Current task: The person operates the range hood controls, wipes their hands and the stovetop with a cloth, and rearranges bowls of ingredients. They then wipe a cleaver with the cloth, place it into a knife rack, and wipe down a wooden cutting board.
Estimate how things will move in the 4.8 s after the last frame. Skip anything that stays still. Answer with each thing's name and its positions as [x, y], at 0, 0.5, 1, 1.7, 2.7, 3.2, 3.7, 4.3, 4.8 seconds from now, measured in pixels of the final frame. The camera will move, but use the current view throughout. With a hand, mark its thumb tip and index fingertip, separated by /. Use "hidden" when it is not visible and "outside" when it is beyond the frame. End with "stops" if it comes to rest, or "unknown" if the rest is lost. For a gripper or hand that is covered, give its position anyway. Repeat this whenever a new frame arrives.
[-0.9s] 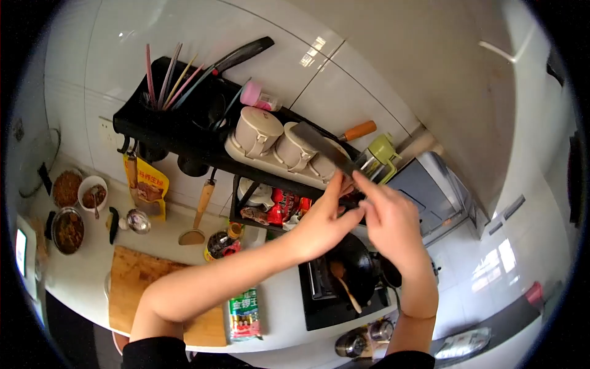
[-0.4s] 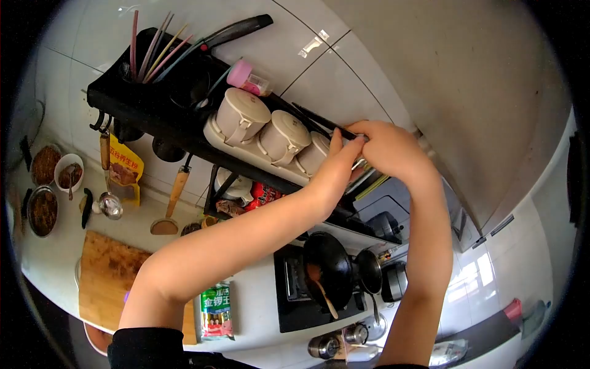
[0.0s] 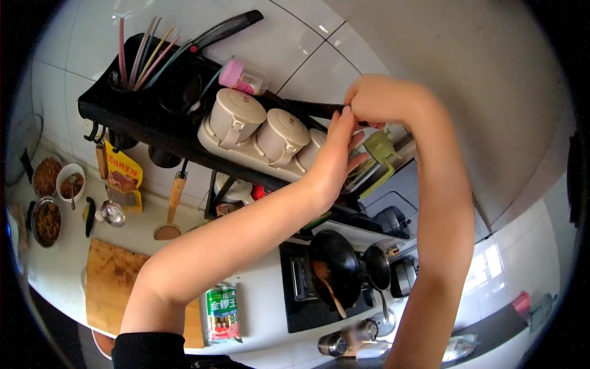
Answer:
steel cleaver: [318, 110] [331, 102] [320, 98] hidden hidden hidden hidden hidden hidden
purple cloth: hidden hidden hidden hidden [138, 312] [146, 311] [170, 296] [161, 312] [144, 324]
left hand: [343, 110]/[359, 109] [327, 106]/[333, 109] [319, 100]/[320, 99] [298, 82]/[327, 89] [114, 294]/[118, 291] [90, 281]/[82, 267] [87, 283]/[83, 269] [83, 274]/[81, 270] [76, 277]/[80, 283]
right hand: [363, 114]/[362, 119] [346, 82]/[345, 79] [336, 74]/[336, 71] [304, 108]/[299, 105] [130, 325]/[135, 297] [141, 315]/[143, 302] [164, 305]/[166, 291] [158, 312]/[158, 300] [142, 320]/[137, 316]

